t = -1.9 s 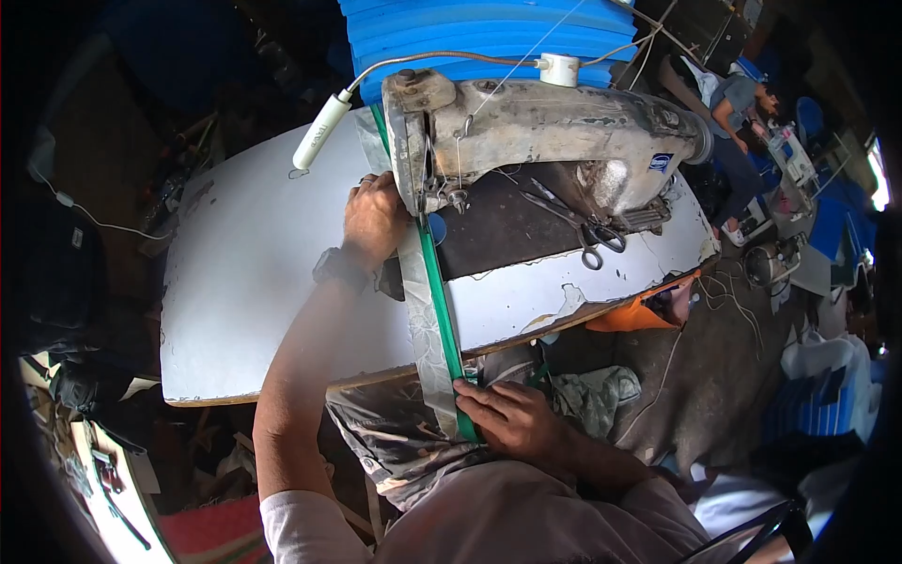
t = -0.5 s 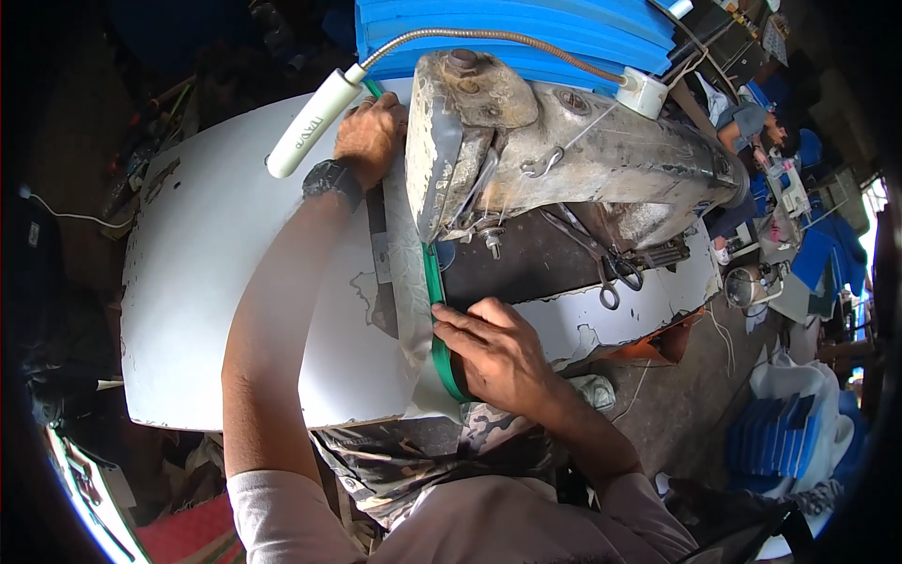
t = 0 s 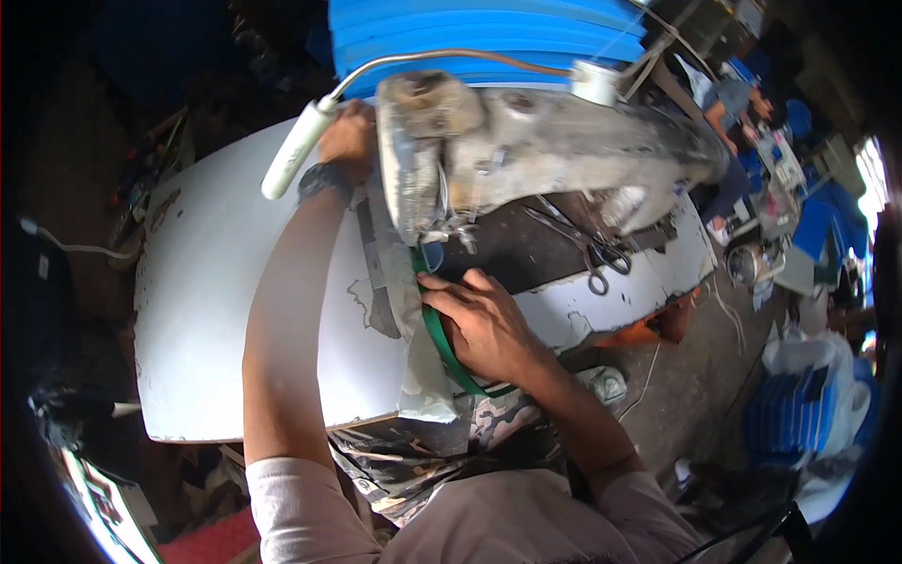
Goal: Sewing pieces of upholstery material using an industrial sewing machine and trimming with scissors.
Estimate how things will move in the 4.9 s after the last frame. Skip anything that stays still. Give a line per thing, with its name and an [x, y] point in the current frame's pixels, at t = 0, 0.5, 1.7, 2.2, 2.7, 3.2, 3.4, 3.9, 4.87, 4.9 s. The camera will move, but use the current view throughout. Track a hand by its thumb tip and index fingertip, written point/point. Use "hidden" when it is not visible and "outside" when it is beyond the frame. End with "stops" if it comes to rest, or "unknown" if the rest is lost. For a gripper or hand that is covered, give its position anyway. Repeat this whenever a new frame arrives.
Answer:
grey fabric strip with green piping: [411, 289] [416, 335] [429, 343] [425, 336] [429, 339] [426, 326] [426, 324] [418, 301] [414, 283] [406, 289]
left hand: [364, 127]/[371, 115] [441, 439]/[414, 432] [500, 494]/[498, 485] [494, 501]/[492, 494] [468, 484]/[454, 471] [391, 222]/[394, 205] [391, 218]/[394, 195] [387, 180]/[389, 161] [369, 131]/[370, 119] [361, 132]/[360, 117]
right hand: [446, 314]/[430, 297] [424, 323]/[419, 316] [485, 432]/[471, 420] [487, 427]/[470, 415] [484, 437]/[471, 422] [489, 441]/[471, 433] [491, 441]/[468, 428] [471, 402]/[456, 381] [444, 321]/[428, 303] [441, 320]/[424, 303]

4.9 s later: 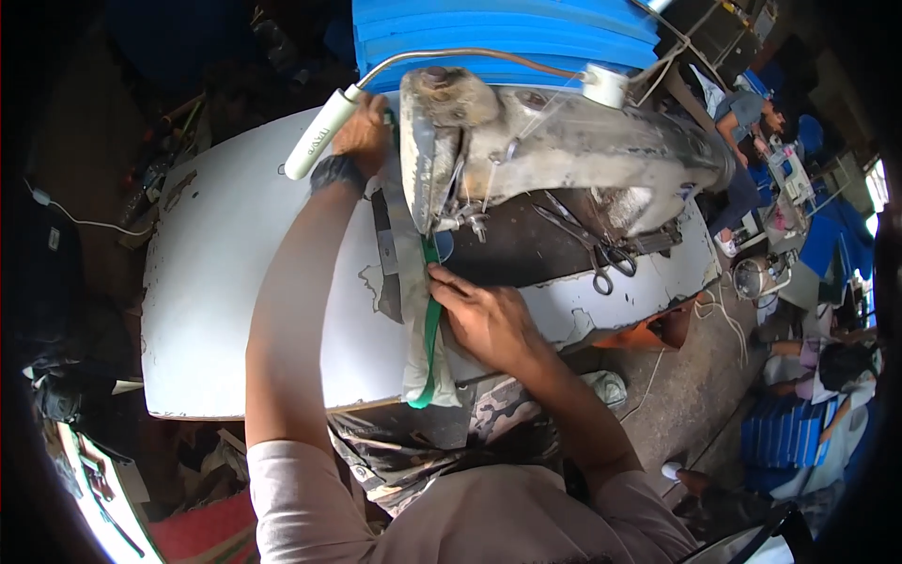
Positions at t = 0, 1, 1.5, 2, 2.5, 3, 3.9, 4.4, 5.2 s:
grey fabric strip with green piping: [419, 275] [438, 329] [437, 327] [435, 320] [431, 310] [434, 299] [421, 273] [413, 272] [421, 263]
left hand: [382, 121]/[383, 106] [476, 474]/[480, 466] [473, 466]/[482, 455] [468, 461]/[468, 452] [385, 233]/[391, 222] [409, 210]/[413, 190] [392, 137]/[397, 124] [382, 142]/[377, 124] [459, 364]/[483, 343]
right hand: [451, 307]/[436, 289] [510, 391]/[505, 373] [486, 423]/[478, 410] [484, 423]/[469, 405] [485, 425]/[471, 415] [488, 429]/[475, 417] [460, 332]/[448, 322] [450, 309]/[441, 296] [490, 292]/[483, 280]

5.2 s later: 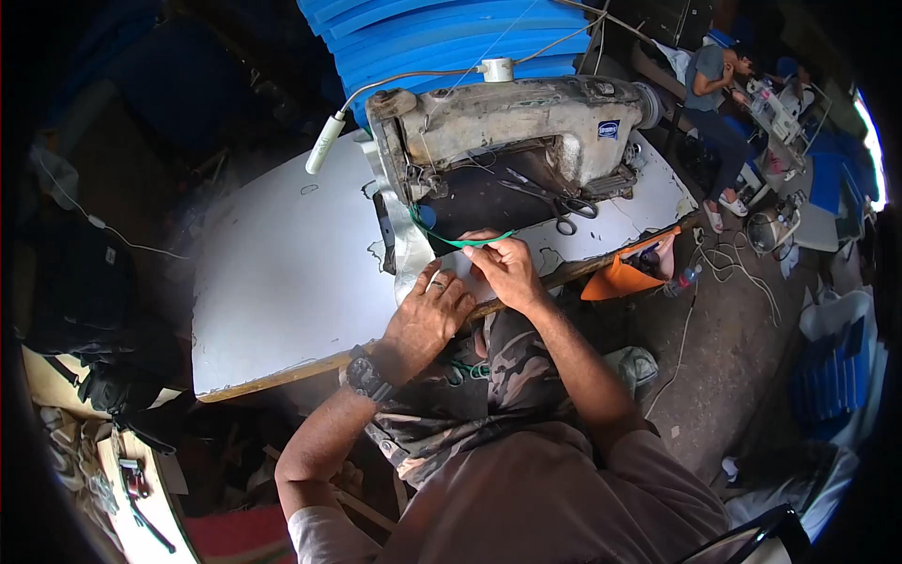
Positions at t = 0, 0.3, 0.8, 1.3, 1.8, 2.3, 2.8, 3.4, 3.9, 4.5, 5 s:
grey fabric strip with green piping: [407, 237] [404, 227] [412, 251] [409, 237] [413, 248] [420, 258] [418, 257] [423, 264] [421, 261] [421, 262] [417, 247]
left hand: [452, 315]/[469, 294] [443, 290]/[457, 271] [448, 347]/[459, 340] [438, 305]/[468, 285] [439, 341]/[457, 324] [449, 355]/[467, 334] [450, 358]/[463, 343] [390, 354]/[399, 341] [388, 218]/[392, 209] [398, 207]/[399, 191] [396, 185]/[398, 169]
right hand: [466, 251]/[461, 245] [462, 249]/[460, 242] [464, 263]/[459, 252] [476, 265]/[469, 259] [474, 270]/[467, 261] [467, 317]/[459, 306] [467, 326]/[458, 312] [475, 329]/[457, 315] [473, 339]/[465, 329] [469, 341]/[458, 331] [446, 346]/[445, 302]

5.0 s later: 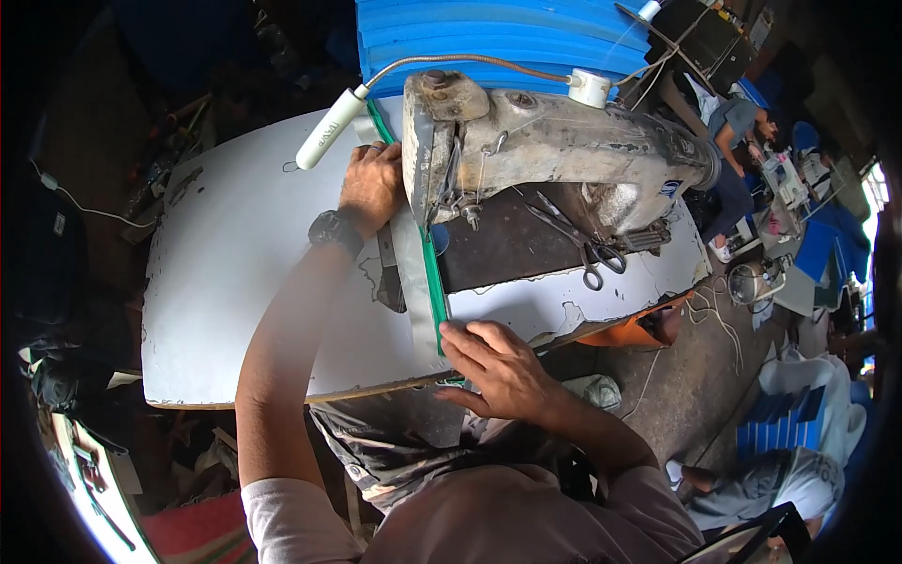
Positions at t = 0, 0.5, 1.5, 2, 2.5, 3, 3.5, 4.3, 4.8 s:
grey fabric strip with green piping: [419, 268] [412, 246] [401, 226] [335, 166] [316, 194] [283, 241] [287, 247] [296, 261] [240, 338]
metal scissors: [584, 244] [584, 244] [584, 244] [584, 244] [584, 244] [584, 244] [553, 225] [412, 340] [483, 312]
left hand: [402, 180]/[407, 161] [402, 141]/[409, 130] [412, 208]/[432, 187] [379, 240]/[369, 231] [369, 291]/[345, 286] [326, 361]/[308, 368] [337, 353]/[332, 347] [355, 369]/[349, 364] [331, 515]/[331, 515]
right hand: [441, 394]/[446, 344] [422, 356]/[434, 295] [633, 293]/[627, 247] [687, 117]/[679, 133] [707, 129]/[700, 139] [707, 153]/[710, 155] [574, 258]/[563, 237] [422, 364]/[424, 356] [486, 351]/[479, 317]

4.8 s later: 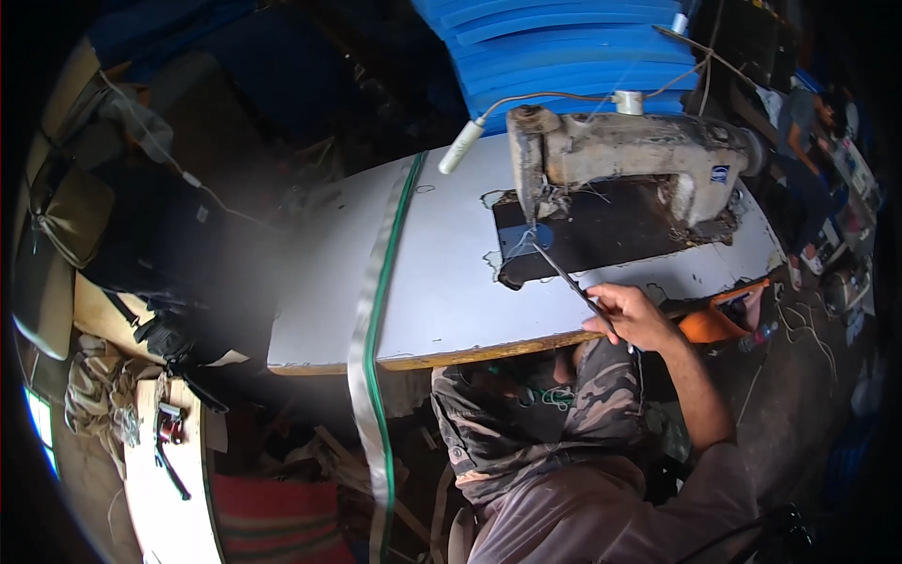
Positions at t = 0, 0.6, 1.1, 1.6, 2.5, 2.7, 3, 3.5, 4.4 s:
grey fabric strip with green piping: [366, 331] [382, 229] [415, 338] [409, 308] [407, 351] [408, 351] [406, 348] [406, 338] [406, 338]
metal scissors: [581, 292] [658, 341] [589, 345] [524, 401] [469, 457] [464, 454] [464, 451] [481, 443] [631, 265]
second grey fabric strip with green piping: hidden hidden hidden hidden hidden hidden hidden [443, 467] [420, 476]
left hand: [414, 505]/[415, 505] [372, 283]/[362, 284] [443, 507]/[431, 495] [445, 397]/[436, 389] [435, 469]/[442, 467] [434, 470]/[440, 469] [434, 470]/[441, 469] [444, 470]/[449, 466] [401, 461]/[428, 475]
right hand: [584, 328]/[579, 302] [651, 384]/[658, 345] [601, 396]/[600, 350] [552, 449]/[547, 395] [501, 483]/[475, 451] [495, 478]/[467, 451] [502, 479]/[472, 446] [524, 475]/[500, 437] [650, 303]/[642, 267]

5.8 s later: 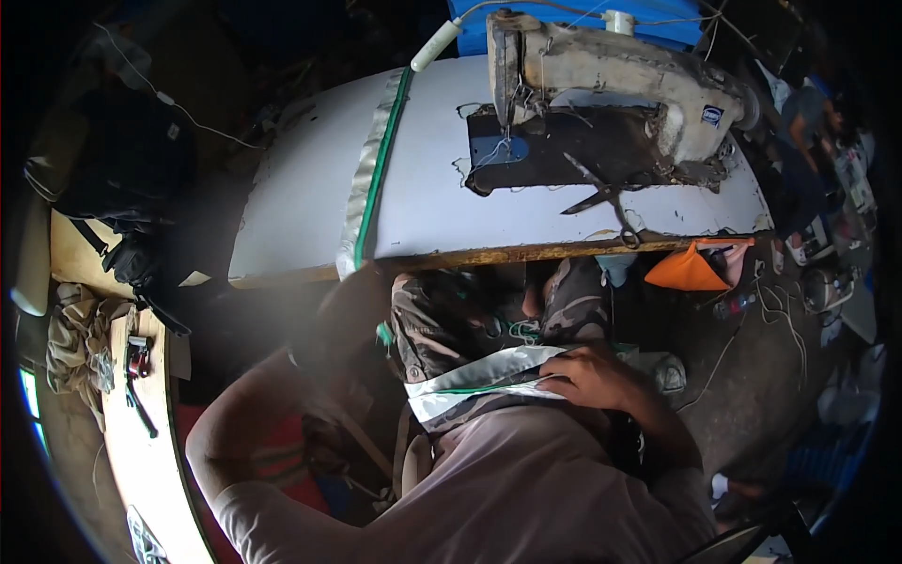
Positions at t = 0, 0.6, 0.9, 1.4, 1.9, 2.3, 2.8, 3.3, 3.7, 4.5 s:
grey fabric strip with green piping: [366, 190] [329, 240] [349, 234] stops
metal scissors: [607, 195] [607, 195] [607, 195] [607, 195] [607, 195] [607, 195] [607, 195] [607, 195] [606, 193] [619, 345]
second grey fabric strip with green piping: [486, 381] [464, 379] [523, 326] [532, 348] [594, 349] [545, 350] [546, 319] [561, 326] [531, 325] [524, 317]
left hand: [367, 303]/[374, 294] [361, 421]/[363, 405] [487, 355]/[497, 333] [504, 336]/[508, 332] [353, 336]/[354, 332] [457, 330]/[462, 321] [535, 328]/[548, 317] [561, 331]/[553, 316] [545, 321]/[543, 300] [535, 304]/[518, 295]
right hand: [545, 387]/[547, 374] [500, 380]/[487, 368] [501, 337]/[499, 341] [560, 361]/[556, 342] [694, 332]/[695, 328] [583, 408]/[572, 401] [570, 325]/[566, 302] [576, 327]/[567, 315] [628, 239]/[628, 181] [584, 366]/[615, 317]

